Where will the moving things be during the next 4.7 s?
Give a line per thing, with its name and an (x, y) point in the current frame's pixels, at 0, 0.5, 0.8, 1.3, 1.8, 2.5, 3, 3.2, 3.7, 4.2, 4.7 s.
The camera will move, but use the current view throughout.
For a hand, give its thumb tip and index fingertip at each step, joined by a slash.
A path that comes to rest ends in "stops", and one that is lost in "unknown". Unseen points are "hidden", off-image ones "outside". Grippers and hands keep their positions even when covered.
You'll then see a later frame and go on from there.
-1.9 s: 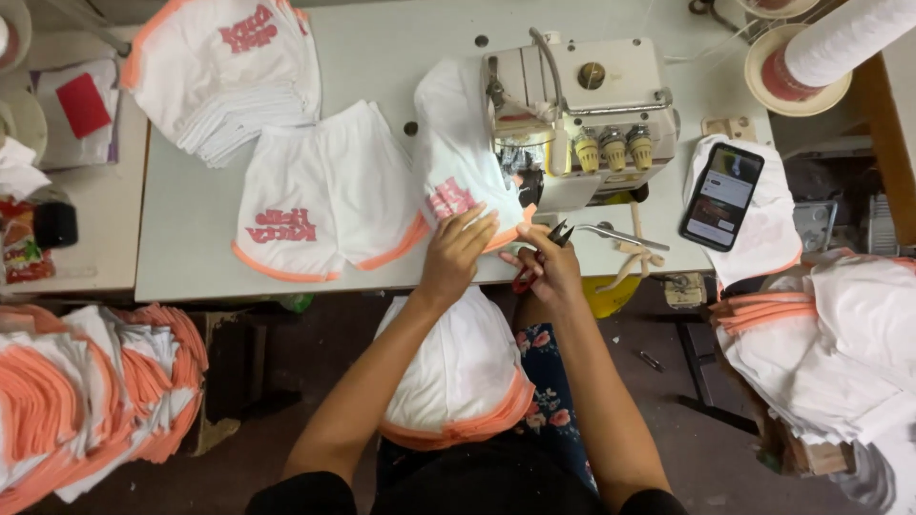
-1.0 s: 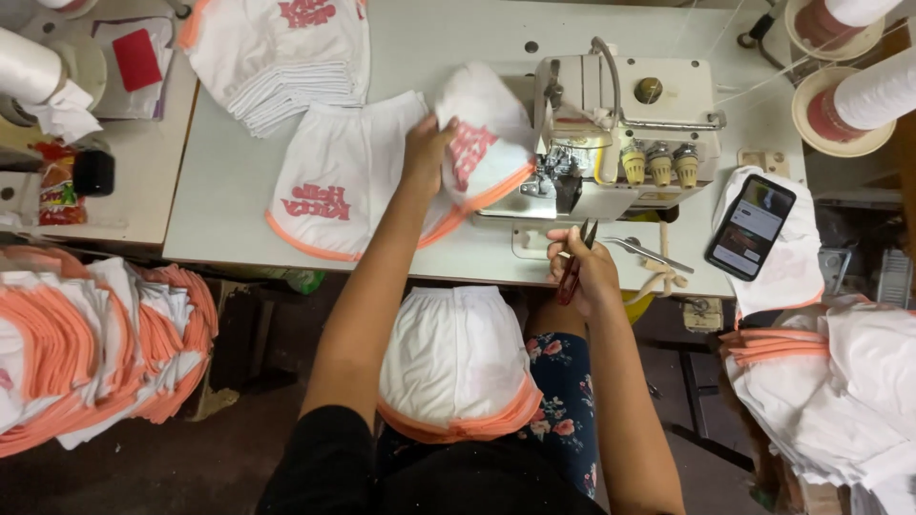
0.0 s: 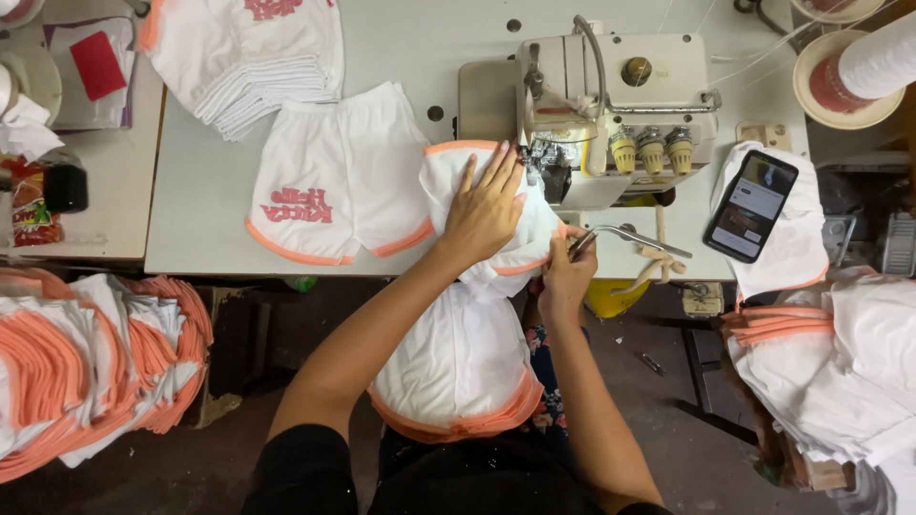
red-handled thread snips: (580, 246) (526, 230) (536, 229) (544, 268) (454, 253) (493, 321) (504, 340) (509, 329) (495, 329) (512, 317) (541, 296)
white shorts with orange trim: (494, 217) (477, 215) (476, 234) (474, 278) (281, 222) (340, 204) stops
white shorts with orange trim: (455, 358) (455, 358) (455, 358) (455, 358) (455, 358) (451, 348) (457, 357) (461, 351) (461, 353) (460, 352) (479, 287)
left hand: (522, 197)/(521, 164) (479, 171)/(486, 129) (484, 208)/(464, 156) (470, 263)/(470, 257) (135, 236)/(155, 230) (413, 411)/(414, 403) (425, 345)/(429, 344) (431, 326)/(434, 323) (441, 328)/(434, 324) (439, 330)/(434, 325) (447, 294)/(441, 290)
right hand: (549, 236)/(558, 231) (512, 227)/(516, 223) (528, 235)/(522, 208) (516, 279)/(520, 247) (416, 219)/(393, 219) (472, 398)/(462, 386) (485, 352)/(479, 350) (497, 328)/(492, 324) (473, 331)/(473, 327) (472, 340)/(471, 330) (505, 299)/(505, 294)

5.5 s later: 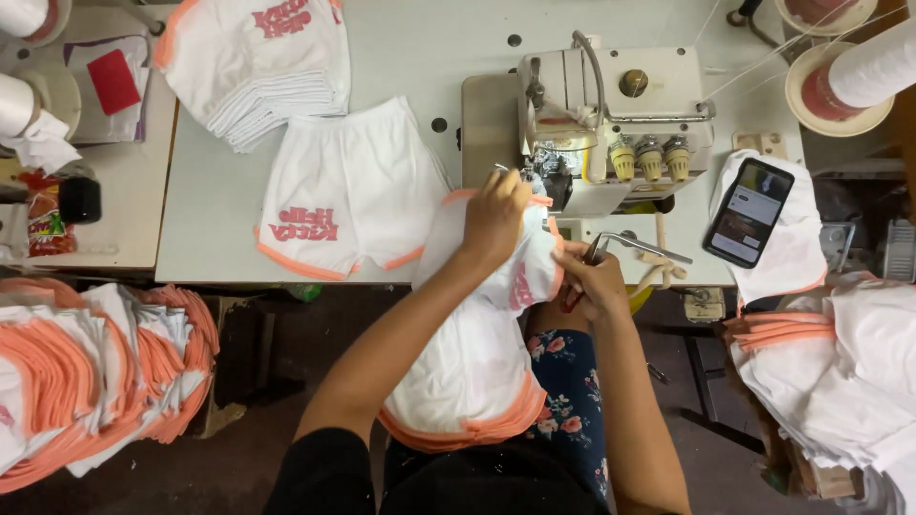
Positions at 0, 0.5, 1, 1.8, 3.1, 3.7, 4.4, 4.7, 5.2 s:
red-handled thread snips: (582, 269) (589, 265) (583, 249) (576, 246) (558, 242) (559, 262) (586, 246) (530, 228) (527, 267)
white shorts with orange trim: (501, 250) (505, 243) (494, 233) (513, 235) (482, 135) (484, 126) (494, 232) (473, 211) (472, 246)
left hand: (521, 210)/(518, 208) (523, 215)/(523, 183) (518, 154)/(516, 150) (516, 199)/(512, 204) (456, 209)/(487, 184) (468, 179)/(472, 171) (527, 210)/(523, 175) (512, 174)/(513, 164) (481, 214)/(472, 169)
right hand: (554, 252)/(557, 249) (566, 244)/(569, 245) (561, 227)/(570, 233) (563, 217)/(559, 221) (535, 209)/(543, 233) (557, 222)/(533, 231) (559, 236)/(564, 238) (514, 220)/(518, 217) (508, 282)/(513, 250)

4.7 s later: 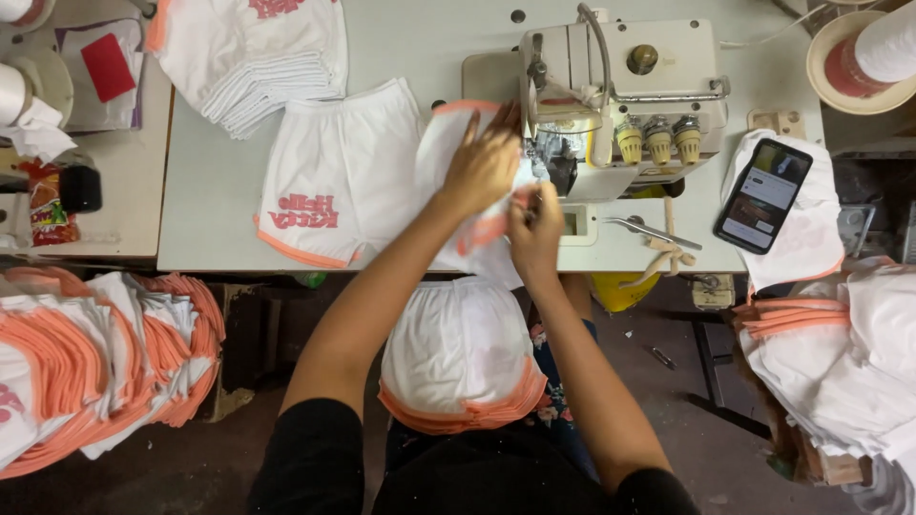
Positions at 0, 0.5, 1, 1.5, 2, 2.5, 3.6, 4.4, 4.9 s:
red-handled thread snips: (532, 210) (529, 251) (560, 225) (494, 236) (440, 271) (497, 394) (495, 317) (573, 273) (595, 241)
white shorts with orange trim: (472, 193) (472, 229) (472, 270) (285, 228) (326, 211) (341, 180) stops
white shorts with orange trim: (461, 351) (461, 351) (461, 351) (461, 351) (461, 351) (455, 348) (462, 349) (502, 278) (507, 241)
left hand: (514, 155)/(516, 143) (482, 196)/(473, 150) (485, 238)/(485, 232) (182, 221)/(188, 211) (309, 280)/(297, 246) (438, 417)/(432, 414) (442, 319)/(437, 312) (459, 278)/(451, 273) (527, 183)/(514, 176)
right hand: (516, 203)/(520, 200) (510, 267)/(515, 234) (526, 228)/(533, 209) (437, 208)/(438, 200) (432, 271)/(419, 262) (482, 417)/(474, 404) (477, 327)/(478, 317) (528, 271)/(537, 267) (552, 238)/(569, 216)

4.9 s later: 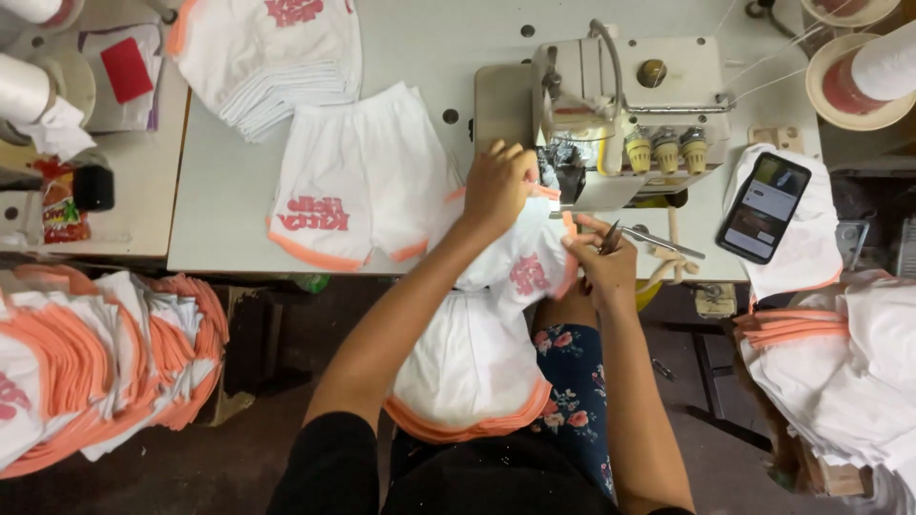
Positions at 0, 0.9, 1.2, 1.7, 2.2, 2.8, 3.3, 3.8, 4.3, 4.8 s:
red-handled thread snips: (605, 246) (607, 238) (602, 236) (592, 241) (584, 246) (574, 229) (590, 243) (564, 230) (593, 248) (540, 256)
white shorts with orange trim: (515, 246) (511, 230) (507, 226) (507, 228) (483, 182) (502, 120) (487, 130) (496, 209) (518, 214) (496, 214)
left hand: (539, 189)/(526, 181) (518, 147)/(525, 130) (527, 126)/(521, 125) (568, 199)/(571, 196) (449, 170)/(420, 122) (475, 195)/(507, 178) (465, 128)/(457, 123) (505, 196)/(531, 180) (534, 187)/(536, 158) (495, 181)/(501, 143)
right hand: (563, 242)/(579, 221) (579, 221)/(583, 222) (576, 216)/(582, 218) (575, 213)/(571, 220) (563, 219)/(567, 225) (551, 196)/(552, 212) (569, 212)/(561, 236) (525, 222)/(532, 234) (570, 236)/(576, 233) (525, 250)/(526, 245)

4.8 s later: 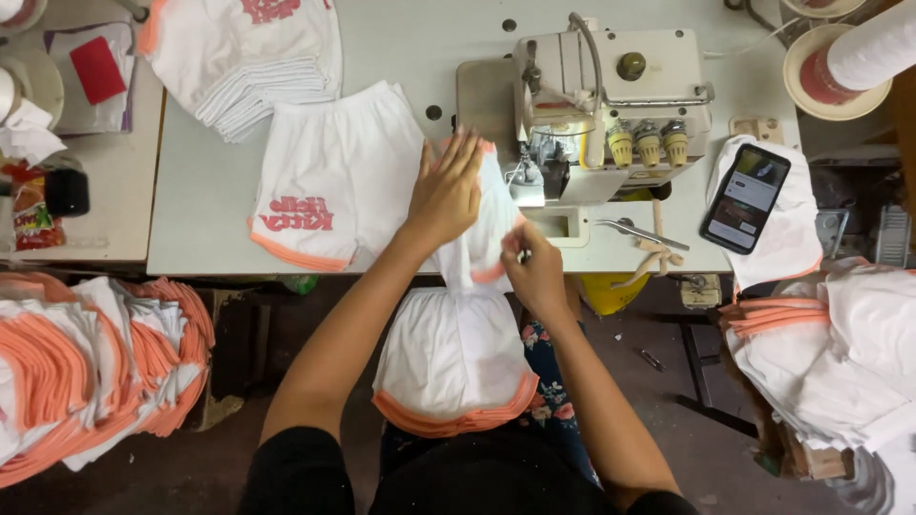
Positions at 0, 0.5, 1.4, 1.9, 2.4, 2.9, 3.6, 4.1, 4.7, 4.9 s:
red-handled thread snips: (524, 256) (524, 196) (408, 226) hidden hidden hidden (515, 347) (508, 396) (494, 323) (488, 323)
white shorts with orange trim: (479, 215) (479, 249) (241, 189) (344, 246) stops
left hand: (477, 182)/(482, 144) (477, 197)/(468, 195) (213, 237)/(217, 228) (419, 306)/(446, 280) (453, 270)/(480, 262) (590, 369)/(646, 379) (460, 382)/(462, 375) (433, 423)/(431, 416) (429, 326)/(427, 322) (463, 337)/(458, 329)
right hand: (508, 251)/(509, 246) (517, 203)/(510, 193) (389, 210)/(368, 206) (516, 273)/(503, 266) (526, 269)/(512, 265) (526, 275)/(510, 270) (495, 344)/(486, 338) (501, 417)/(493, 413) (485, 329)/(484, 318) (477, 334)/(478, 323)

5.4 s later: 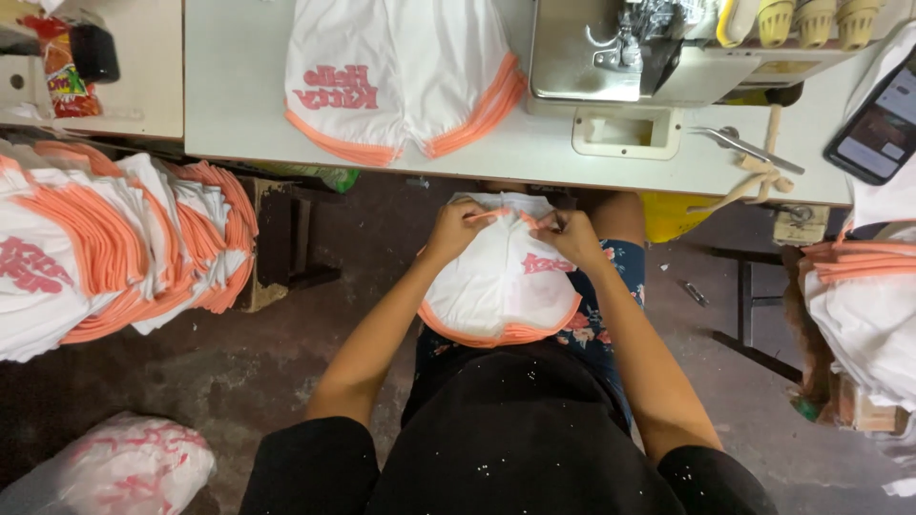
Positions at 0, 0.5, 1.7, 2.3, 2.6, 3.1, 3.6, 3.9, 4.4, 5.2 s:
red-handled thread snips: (560, 222) (657, 185) (689, 142) (681, 131) (671, 137) (656, 152) (645, 125) (651, 131) (662, 145) (668, 129)
white shorts with orange trim: (501, 265) (557, 184) (561, 118) (560, 115) (549, 114) (533, 75) outside outside outside (548, 110)
left hand: (498, 218)/(488, 218) (521, 188)/(515, 175) (595, 57)/(610, 17) (572, 7)/(580, 11) (644, 76)/(649, 74) (477, 45)/outside (544, 102)/(595, 73) (527, 71)/(571, 23) (537, 7)/outside (617, 67)/(619, 9)
right hand: (532, 232)/(535, 223) (603, 186)/(611, 177) (649, 117)/(658, 114) (652, 99)/(650, 104) (661, 91)/(650, 103) (642, 100)/(643, 112) (627, 75)/(628, 104) (626, 85)/(631, 121) (664, 95)/(628, 106) (645, 108)/(645, 111)

